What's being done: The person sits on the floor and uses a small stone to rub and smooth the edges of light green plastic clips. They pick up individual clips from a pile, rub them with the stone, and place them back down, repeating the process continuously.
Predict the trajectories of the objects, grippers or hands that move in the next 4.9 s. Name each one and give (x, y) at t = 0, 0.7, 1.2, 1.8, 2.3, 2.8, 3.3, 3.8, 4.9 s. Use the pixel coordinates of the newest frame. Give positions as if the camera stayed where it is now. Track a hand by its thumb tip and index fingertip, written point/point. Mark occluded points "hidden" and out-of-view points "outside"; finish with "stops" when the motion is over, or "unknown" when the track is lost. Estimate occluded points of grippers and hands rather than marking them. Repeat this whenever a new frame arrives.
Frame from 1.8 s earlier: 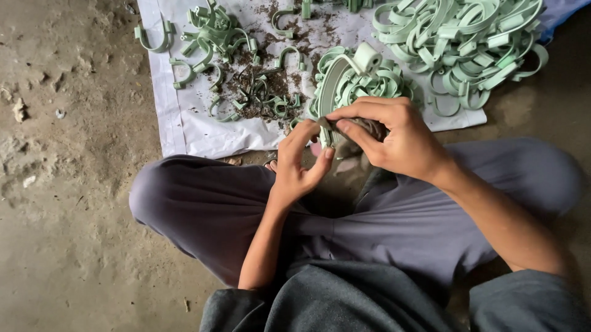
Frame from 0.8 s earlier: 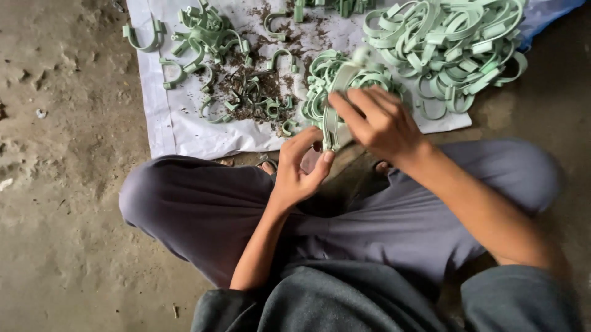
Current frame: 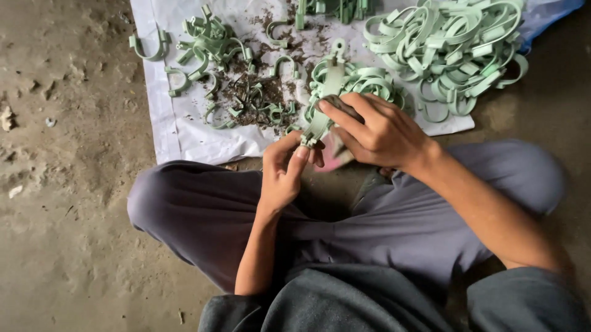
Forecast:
dirty brown cloth rag: (342, 124) (341, 145) (344, 148) (359, 117) (372, 119) (378, 102) (375, 104) (440, 138) (329, 104)
large light green plastic clip: (328, 97) (321, 113) (319, 112) (326, 134) (317, 146) (311, 144) (309, 118) (313, 128) outside
left hand: (307, 142)/(317, 157) (301, 150)/(315, 157) (306, 146)/(319, 145) (302, 143)/(307, 149) (285, 148)/(269, 158) (274, 143)/(278, 137) (332, 162)/(335, 156) (325, 185)/(320, 178) (301, 83)/(313, 80)
right hand: (336, 123)/(323, 104) (329, 144)/(319, 129) (336, 137)/(327, 131) (372, 66)/(354, 59) (367, 82)/(370, 65) (404, 73)/(372, 69) (366, 84)/(353, 78) (429, 106)/(433, 58) (523, 5)/outside

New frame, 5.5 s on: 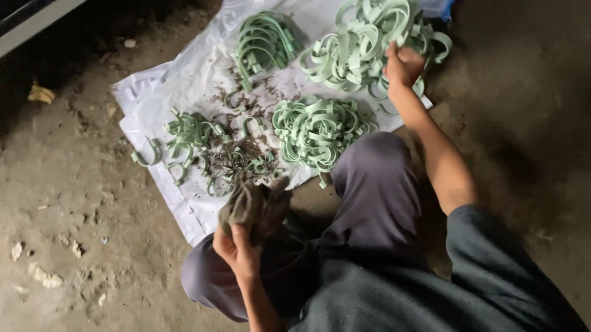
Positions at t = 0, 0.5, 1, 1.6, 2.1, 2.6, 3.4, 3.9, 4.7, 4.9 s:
dirty brown cloth rag: (251, 207) (265, 210) (259, 244) (243, 269) (239, 276) (227, 258) (275, 177) (280, 200) (247, 211) (230, 229)
small light green plastic clip: (177, 172) (177, 172) (177, 172) (177, 172) (177, 172) (177, 172) (177, 172) (177, 172) (175, 191) (206, 193)
left hand: (235, 223)/(238, 204) (278, 245)/(264, 221) (268, 306)/(237, 236) (154, 294)/(149, 286) (174, 317)/(180, 327) (220, 259)/(200, 249) (126, 220)/(109, 217) (187, 192)/(178, 181) (173, 216)/(170, 208) (210, 221)/(214, 209)
right hand: (393, 42)/(390, 59) (413, 103)/(398, 93) (268, 236)/(276, 228) (285, 255)/(268, 229) (246, 227)/(270, 232) (203, 233)/(242, 220) (288, 123)/(285, 167) (291, 158)/(293, 150) (232, 194)/(232, 179) (217, 208)/(215, 203)

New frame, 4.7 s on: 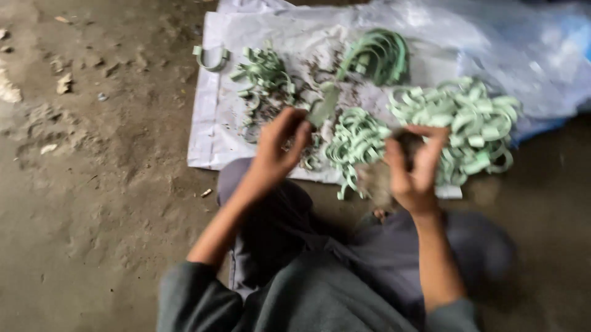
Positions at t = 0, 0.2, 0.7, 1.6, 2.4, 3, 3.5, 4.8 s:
dirty brown cloth rag: (392, 166) (380, 169) (384, 165) (403, 167) (394, 189) (377, 189) (381, 192) (376, 189)
small light green plastic clip: (323, 105) (368, 127) (371, 149) (378, 159) (385, 155) (375, 162) (371, 162) (371, 160)
left hand: (305, 124)/(309, 115) (356, 151)/(364, 144) (368, 166)/(377, 153) (358, 176)/(372, 172) (364, 177)/(360, 157) (364, 185)/(366, 186) (355, 178)/(358, 185) (361, 178)/(361, 183)
right hand: (391, 143)/(409, 132) (387, 145)/(391, 140) (373, 159)/(378, 153) (416, 142)/(411, 134) (380, 176)/(380, 172) (373, 180)/(368, 173) (360, 190)/(369, 181) (370, 176)/(363, 166)

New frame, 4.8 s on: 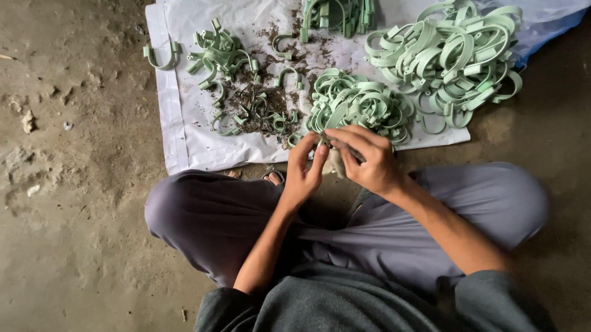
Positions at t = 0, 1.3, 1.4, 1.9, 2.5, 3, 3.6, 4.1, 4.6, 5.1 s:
dirty brown cloth rag: (344, 152) (346, 135) (345, 141) (350, 144) (342, 146) (346, 152) (363, 172) (361, 173) (354, 153) (351, 163)
small light green plastic clip: (331, 120) (331, 131) (332, 120) (331, 138) (333, 146) (334, 152) (318, 157) (332, 144) (324, 141) (329, 142)
left hand: (324, 143)/(327, 149) (326, 147)/(331, 156) (319, 145)/(325, 156) (332, 160)/(327, 169) (325, 157)/(330, 162) (327, 161)/(328, 163) (301, 154)/(307, 150) (332, 164)/(329, 162) (317, 158)/(321, 163) (321, 156)/(323, 167)
right hand: (335, 139)/(322, 128) (341, 117)/(327, 108) (332, 130)/(319, 125) (341, 132)/(328, 125) (335, 141)/(320, 134) (343, 139)/(328, 135) (350, 134)/(336, 128) (360, 125)/(356, 108) (340, 149)/(343, 146) (342, 145)/(345, 145)

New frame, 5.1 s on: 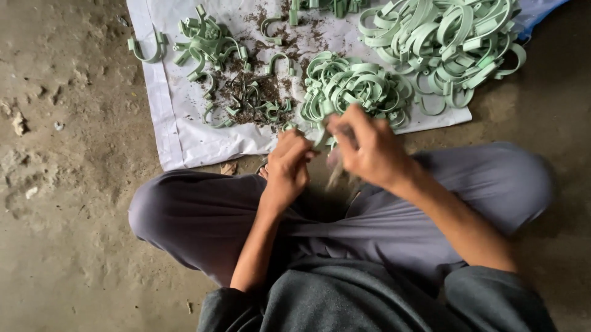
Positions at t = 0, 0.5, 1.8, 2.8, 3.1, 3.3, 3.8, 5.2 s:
dirty brown cloth rag: (344, 152) (355, 115) (345, 146) (371, 125) (371, 150) (369, 159) (352, 145) (364, 165)
small light green plastic clip: (320, 131) (325, 142) (323, 134) (340, 131) (340, 138) (346, 140) (319, 135) (311, 151)
left hand: (312, 146)/(316, 157) (317, 161)/(333, 163) (330, 157)/(326, 148) (328, 164)/(328, 148) (320, 168)/(329, 152) (322, 161)/(331, 142) (315, 148)/(310, 145) (290, 157)/(296, 149)
right hand: (333, 133)/(337, 133) (342, 128)/(325, 119) (338, 130)/(330, 123) (366, 92)/(362, 85) (351, 109)/(336, 104) (357, 111)/(348, 98) (327, 134)/(334, 100) (334, 152)/(334, 140)

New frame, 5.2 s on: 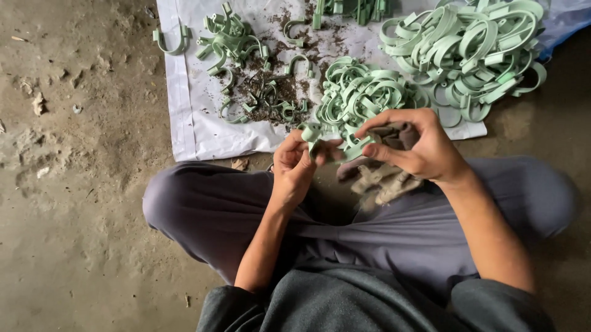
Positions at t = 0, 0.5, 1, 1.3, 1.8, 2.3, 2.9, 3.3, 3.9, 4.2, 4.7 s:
dirty brown cloth rag: (388, 164) (395, 144) (387, 136) (391, 126) (353, 145) (356, 145) (351, 134) (357, 136) (346, 146) (367, 121) (374, 140)
small light green plastic clip: (334, 148) (335, 118) (347, 134) (355, 132) (336, 115) (339, 123) (336, 123) (335, 115) (331, 133) (346, 128) (332, 117)
left hand: (313, 152)/(318, 145) (300, 137)/(311, 129) (334, 144)/(334, 152) (338, 141)/(343, 156) (336, 141)/(333, 141) (342, 147)/(340, 149) (337, 136)/(343, 146) (333, 135)/(338, 126) (324, 133)/(325, 136) (327, 144)/(331, 148) (314, 125)/(319, 119)
right hand: (359, 149)/(358, 137) (354, 135)/(357, 124) (364, 125)/(368, 109) (375, 110)/(395, 87) (339, 126)/(338, 122) (344, 120)/(339, 119) (335, 113)/(338, 113) (339, 108)/(339, 102) (336, 132)/(320, 121) (370, 80)/(362, 70) (376, 101)/(369, 89)

